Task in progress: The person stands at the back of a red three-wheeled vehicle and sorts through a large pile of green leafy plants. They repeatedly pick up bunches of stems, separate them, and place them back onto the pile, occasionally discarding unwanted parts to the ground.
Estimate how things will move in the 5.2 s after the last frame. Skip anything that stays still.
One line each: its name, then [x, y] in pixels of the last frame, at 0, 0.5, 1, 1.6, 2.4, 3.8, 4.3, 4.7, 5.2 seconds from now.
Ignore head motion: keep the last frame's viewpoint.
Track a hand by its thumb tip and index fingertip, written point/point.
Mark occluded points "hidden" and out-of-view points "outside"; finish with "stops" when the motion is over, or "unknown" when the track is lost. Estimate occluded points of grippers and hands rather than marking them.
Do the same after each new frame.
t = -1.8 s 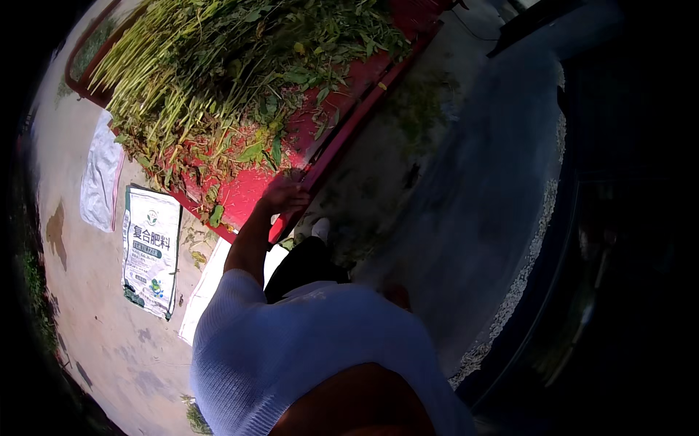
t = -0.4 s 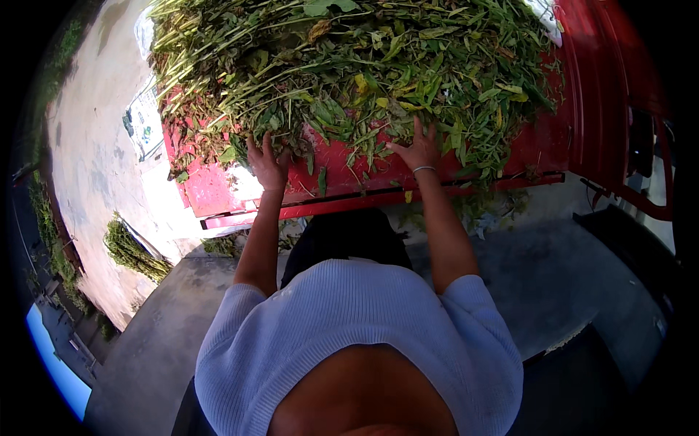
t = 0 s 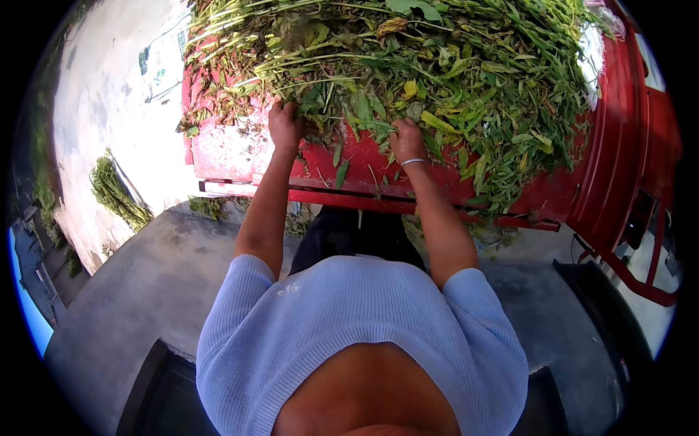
left hand: [298, 120]/[293, 106] [342, 190]/[338, 179] [298, 133]/[289, 116] [279, 218]/[272, 213] [303, 241]/[298, 238] [297, 230]/[294, 228] [289, 226]/[288, 223] [336, 225]/[333, 219] [380, 221]/[376, 213]
right hand: [395, 135]/[396, 126] [389, 198]/[388, 191] [337, 138]/[329, 125] [311, 126]/[306, 116] [261, 122]/[252, 115] [251, 108]/[239, 99] [331, 162]/[321, 148] [428, 180]/[420, 171] [479, 160]/[472, 150]

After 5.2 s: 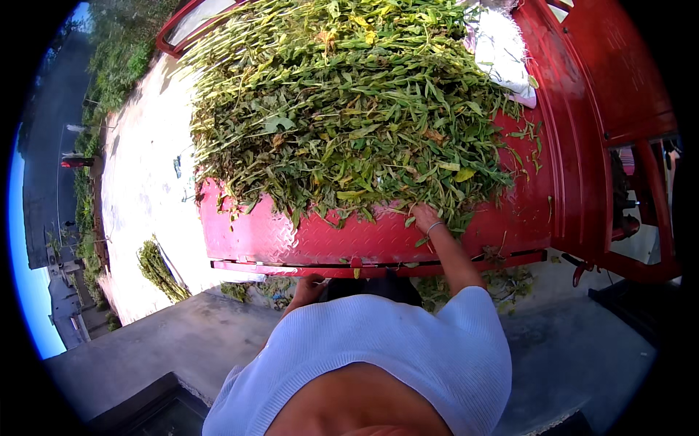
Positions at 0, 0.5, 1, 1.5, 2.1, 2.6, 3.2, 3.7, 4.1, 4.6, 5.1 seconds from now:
bundle of brown cloth strips: hidden [618, 190] [618, 190] [605, 193] [653, 272] [630, 324] [629, 275] [614, 251] [601, 255] [578, 258] [474, 171]
single brown cloth strip: hidden hidden hidden hidden hidden hidden hidden hidden hidden [609, 290] [622, 327]
left hand: [324, 286]/[322, 281] [315, 272]/[313, 269] [339, 246]/[336, 244] [432, 266]/[428, 256] [503, 253]/[505, 241] [608, 302]/[619, 290] [612, 280]/[626, 284] [618, 233]/[618, 232] [609, 236]/[609, 227] [577, 244]/[581, 243] [461, 158]/[464, 152]
right hand: [415, 216]/[409, 210] [422, 207]/[414, 199] [558, 286]/[556, 283] [615, 194]/[615, 193] [659, 289]/[661, 279] [630, 331]/[633, 330] [605, 316]/[611, 305] [584, 310]/[588, 307] [609, 312]/[613, 298] [619, 303]/[616, 301] [626, 365]/[627, 360]

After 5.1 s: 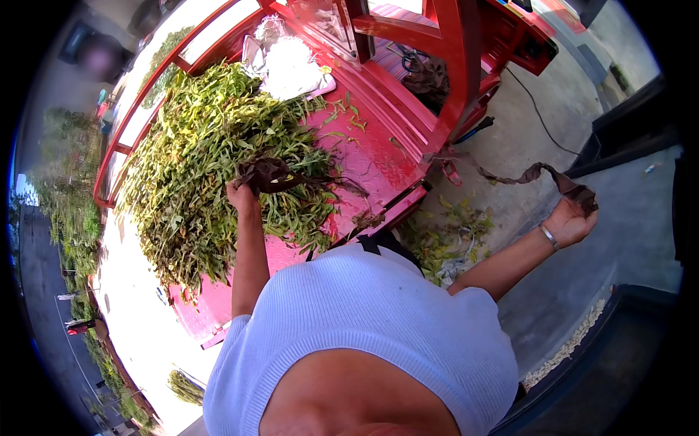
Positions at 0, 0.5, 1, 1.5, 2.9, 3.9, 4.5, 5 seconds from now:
bundle of brown cloth strips: [269, 175] [412, 168] [444, 212] [440, 81] hidden hidden hidden hidden
single brown cloth strip: [535, 172] [469, 215] [403, 177] [303, 197] [235, 303] [243, 288] stops
left hand: [250, 175]/[246, 171] [391, 227]/[399, 187] [412, 164]/[416, 190] [245, 182]/[261, 186] [228, 336]/[229, 335] [213, 274]/[208, 269] [228, 323]/[230, 323] [174, 253]/[165, 246]
right hand: [596, 201]/[591, 195] [399, 196]/[397, 200] [469, 190]/[467, 182] [481, 51]/[478, 45] [241, 254]/[245, 255] [273, 321]/[279, 314] [227, 258]/[227, 247] [234, 257]/[237, 251]

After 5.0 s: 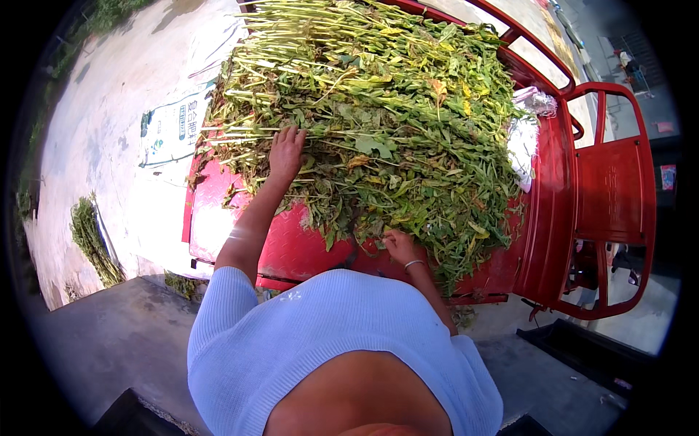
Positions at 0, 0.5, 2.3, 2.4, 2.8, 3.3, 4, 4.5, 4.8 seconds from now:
bunch of green leafy stalks: [349, 140] [355, 140] [331, 225] [332, 224] [318, 214] [322, 228] [303, 233] stops
long yellow-green leaf: hidden hidden hidden hidden hidden hidden [292, 193] [315, 181] [317, 167]
left hand: [302, 155]/[303, 136] [328, 146]/[326, 124] [252, 230]/[262, 222] [253, 229]/[263, 220] [233, 223]/[247, 226] [238, 236]/[252, 242] [256, 232]/[263, 218] [222, 231]/[224, 209] [228, 240]/[236, 231]
right hand: [383, 240]/[385, 233] [388, 197]/[379, 190] [347, 170]/[344, 165] [347, 171]/[344, 166] [353, 186]/[350, 178] [351, 213]/[366, 209] [292, 223]/[293, 224] [324, 202]/[323, 199] [326, 193]/[319, 197]

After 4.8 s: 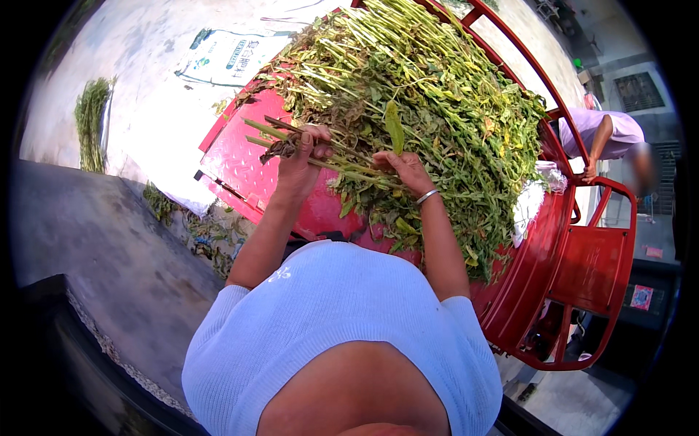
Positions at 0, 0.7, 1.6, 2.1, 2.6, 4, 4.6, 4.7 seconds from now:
bunch of green leafy stalks: [368, 168] [374, 179] [407, 163] [451, 201] [460, 216] [461, 191] [442, 184] [436, 179]
long yellow-green leaf: [394, 126] [333, 101] hidden hidden hidden hidden hidden hidden
left hand: [307, 136]/[317, 134] [309, 143]/[318, 136] [293, 68]/[306, 105] [283, 138]/[308, 165] [320, 139]/[332, 177] [178, 150]/[230, 175] [203, 102]/[240, 141] [201, 93]/[234, 132]
right hand: [393, 149]/[381, 153] [324, 147]/[316, 134] [404, 296]/[414, 287] [442, 200]/[452, 167] [478, 214]/[481, 214] [496, 232]/[486, 225] [454, 204]/[445, 210] [469, 220]/[460, 226]

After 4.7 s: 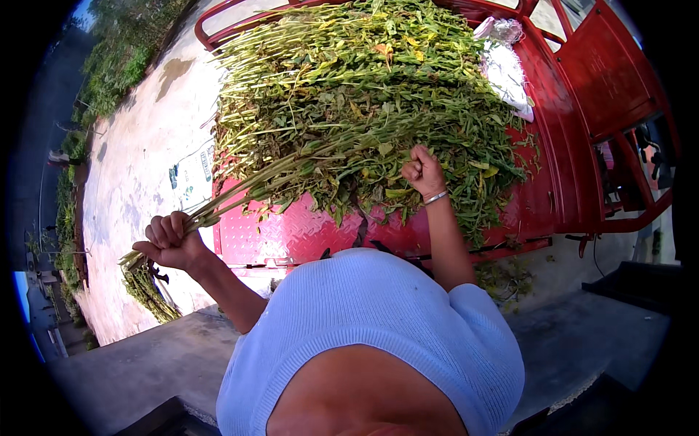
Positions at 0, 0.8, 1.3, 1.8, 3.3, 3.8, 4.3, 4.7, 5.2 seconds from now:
bunch of green leafy stalks: [317, 154] [308, 180] [363, 236] [359, 231] stops
bunch of green leafy stalks: hidden hidden hidden hidden [307, 161] [314, 159] [319, 169] [328, 179] [334, 190]
left hand: [131, 246]/[161, 248] [124, 286]/[147, 289] [254, 235]/[263, 240] [273, 234]/[271, 242] [247, 164]/[257, 153] [245, 172]/[253, 162] [238, 209]/[261, 191] [246, 214]/[262, 203] [259, 220]/[273, 232]
right hand: [420, 146]/[417, 158] [475, 124]/[430, 87] [462, 217]/[454, 215] [422, 239]/[428, 242] [355, 90]/[356, 84] [379, 133]/[386, 128] [345, 140]/[344, 142] [349, 134]/[343, 134] [356, 147]/[376, 139]

